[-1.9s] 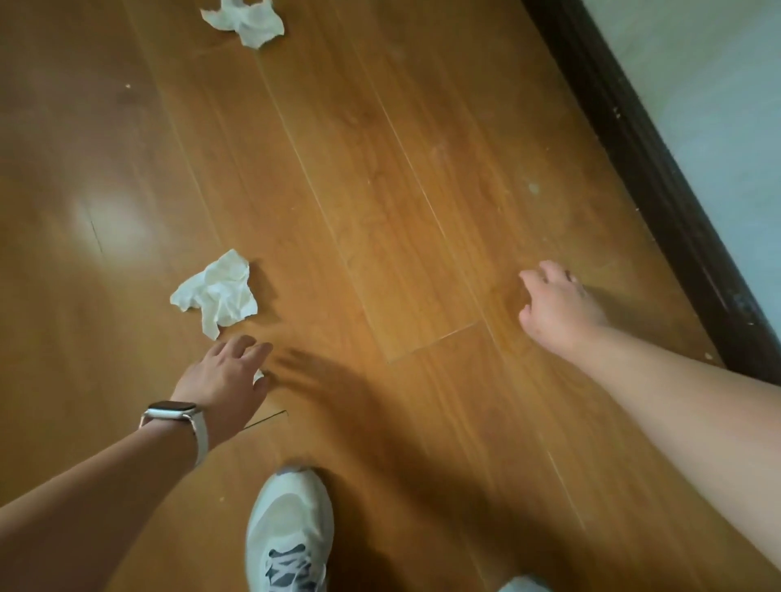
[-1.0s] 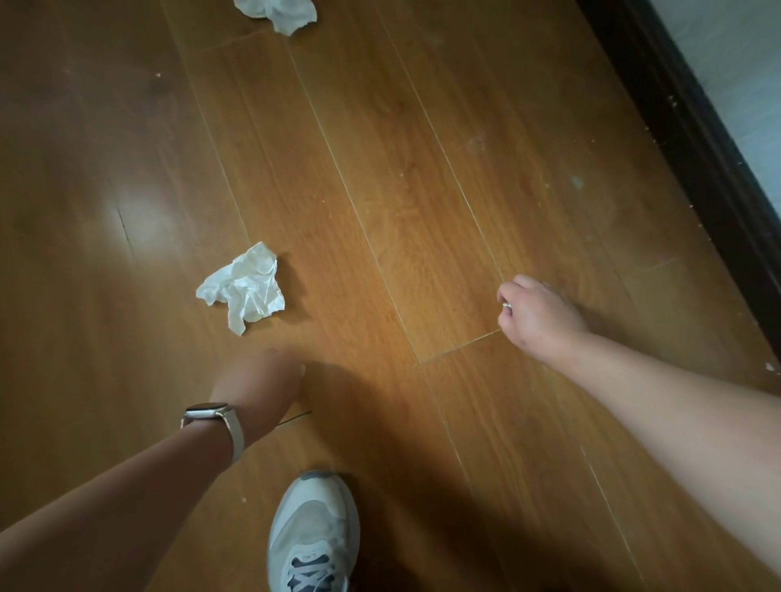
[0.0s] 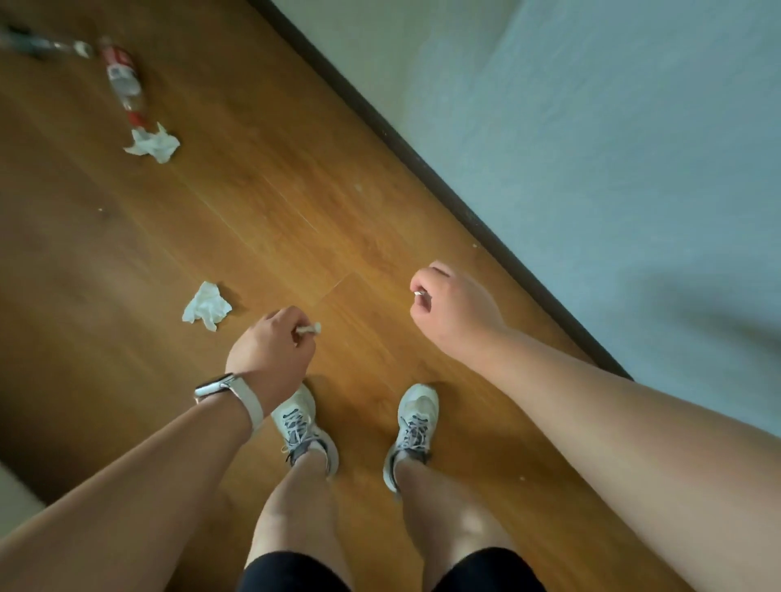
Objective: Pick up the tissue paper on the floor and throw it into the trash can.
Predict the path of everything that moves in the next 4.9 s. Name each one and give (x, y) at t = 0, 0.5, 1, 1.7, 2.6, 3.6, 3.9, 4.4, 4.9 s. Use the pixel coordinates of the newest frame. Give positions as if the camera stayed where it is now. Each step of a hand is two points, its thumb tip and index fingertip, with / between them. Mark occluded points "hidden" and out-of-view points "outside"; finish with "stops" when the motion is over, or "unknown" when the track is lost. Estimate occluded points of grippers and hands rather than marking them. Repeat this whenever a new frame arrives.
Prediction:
small white tissue scrap: (310, 328) (647, 380) hidden hidden hidden outside outside hidden hidden
small white tissue scrap: (420, 294) outside hidden hidden hidden outside outside hidden hidden
left hand: (305, 330)/(308, 333) (633, 371)/(613, 367) outside unknown
right hand: (421, 295)/(417, 293) outside unknown

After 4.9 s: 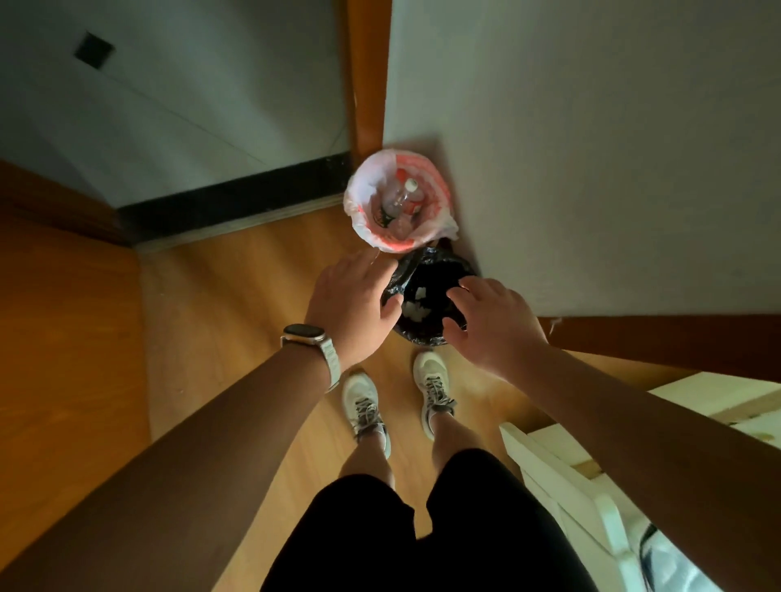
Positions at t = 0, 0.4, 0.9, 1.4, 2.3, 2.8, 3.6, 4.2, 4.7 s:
left hand: (396, 297)/(392, 266) (317, 287)/(300, 223) (69, 581)/outside outside outside outside outside outside outside
right hand: (447, 317)/(452, 289) (422, 306)/(422, 244) (255, 450)/(208, 331) unknown

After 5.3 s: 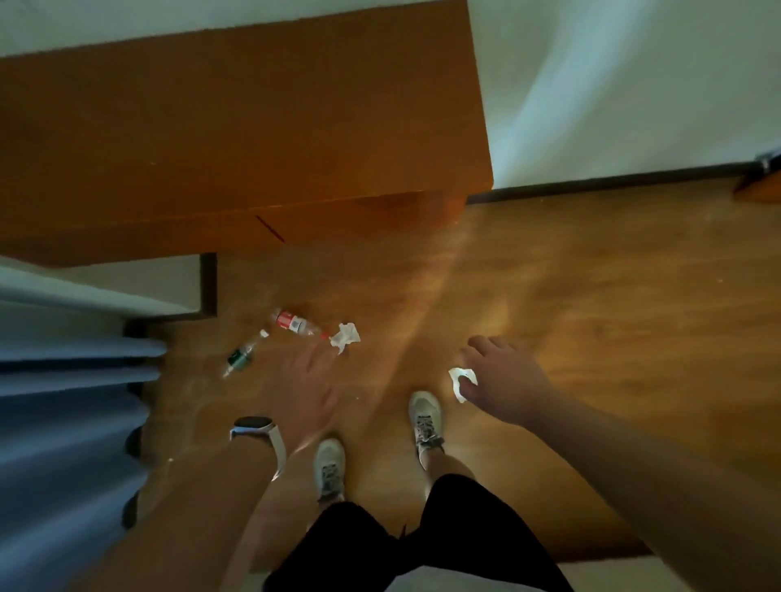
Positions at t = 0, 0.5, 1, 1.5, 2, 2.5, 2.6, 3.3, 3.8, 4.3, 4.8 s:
large crumpled white tissue: (461, 382) (461, 382) (461, 382) (460, 378) (440, 373) (443, 367) (444, 368) (540, 419) outside outside outside
large crumpled white tissue: (345, 336) (345, 336) (345, 336) (352, 335) (360, 341) (391, 332) (395, 337) (460, 371) outside outside outside
left hand: (328, 403)/(332, 357) (336, 362)/(343, 344) (349, 351)/(355, 341) (352, 343)/(354, 334) (359, 343)/(359, 341) (392, 334)/(393, 333) (397, 339)/(395, 339) (467, 378)/(466, 374) outside outside outside
right hand: (459, 374)/(463, 358) (452, 396)/(463, 381) (458, 397)/(462, 379) (456, 389)/(452, 377) (437, 378)/(436, 371) (437, 374)/(437, 365) (440, 377)/(439, 366) (530, 431)/(532, 411) outside outside outside

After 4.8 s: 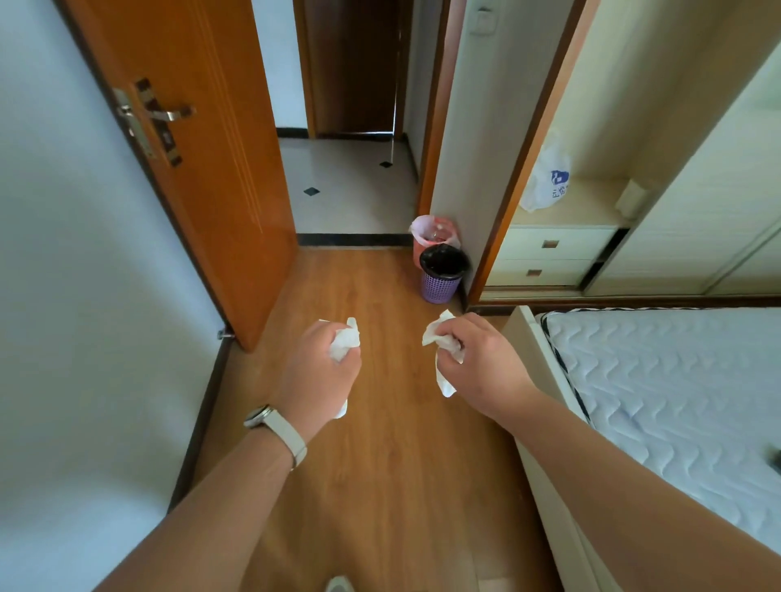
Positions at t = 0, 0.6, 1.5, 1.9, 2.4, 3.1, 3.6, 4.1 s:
large crumpled white tissue: (444, 342) (404, 273) (440, 177) (435, 158) (430, 147) (459, 163) (463, 183) (456, 236)
large crumpled white tissue: (344, 342) (324, 271) (381, 170) (386, 149) (388, 135) (431, 146) (446, 170) (444, 231)
left hand: (353, 346)/(352, 335) (324, 272)/(327, 268) (389, 162)/(387, 155) (390, 141)/(390, 138) (389, 127)/(390, 127) (434, 137)/(434, 138) (448, 162)/(445, 162) (445, 224)/(445, 225)
right hand: (440, 353)/(429, 340) (402, 280)/(395, 269) (438, 174)/(437, 167) (435, 156)/(430, 151) (428, 145)/(428, 141) (459, 159)/(458, 157) (464, 177)/(462, 175) (456, 231)/(456, 230)

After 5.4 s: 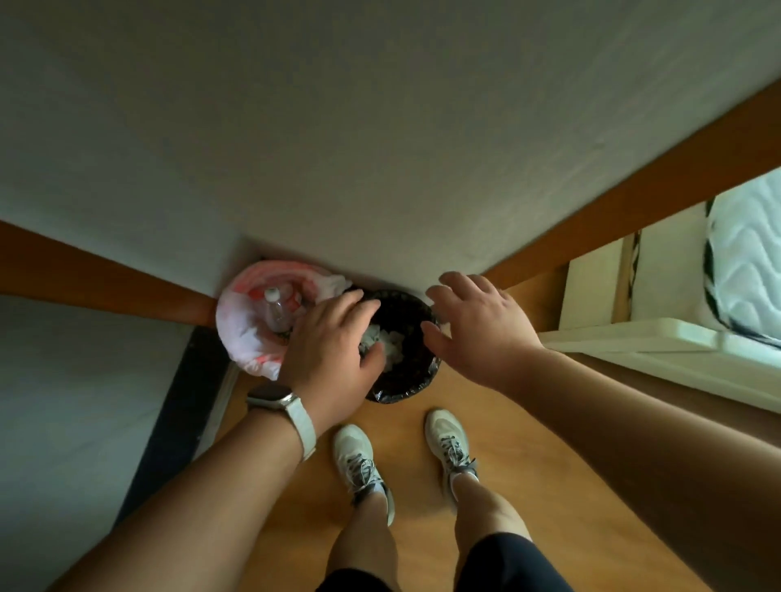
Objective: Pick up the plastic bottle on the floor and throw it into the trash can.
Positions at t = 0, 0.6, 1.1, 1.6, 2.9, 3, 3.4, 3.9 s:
left hand: (377, 345)/(372, 307) (536, 320)/(535, 164) unknown
right hand: (422, 321)/(426, 289) outside unknown

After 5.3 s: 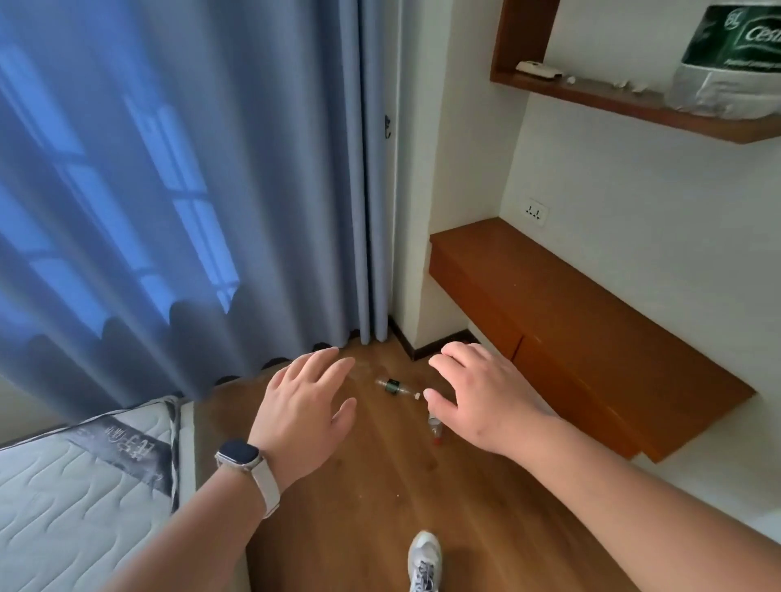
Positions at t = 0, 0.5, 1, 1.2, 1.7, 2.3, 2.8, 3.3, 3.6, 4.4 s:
red-label plastic bottle: (436, 425) (436, 425) (436, 425) (436, 425) (436, 425) (436, 425) (436, 425) (436, 417) (437, 414) (422, 330)
green-label plastic bottle: (395, 388) (395, 388) (395, 388) (395, 388) (395, 388) (395, 388) (395, 388) (401, 389) (400, 382) (391, 292)
left hand: (351, 401)/(347, 363) (382, 284)/(383, 262) (402, 266)/(410, 244) (405, 258)/(413, 239) (380, 247)/(390, 234) (394, 321)/(405, 310) (402, 376)/(404, 371) (398, 393)/(403, 383) (399, 388)/(398, 380) (393, 302)/(393, 293)
right hand: (425, 386)/(429, 361) (435, 271)/(435, 264) (446, 252)/(449, 248) (444, 250)/(449, 247) (405, 241)/(418, 234) (420, 328)/(430, 327) (430, 396)/(439, 390) (427, 409)/(443, 406) (428, 407)/(442, 404) (410, 321)/(427, 319)

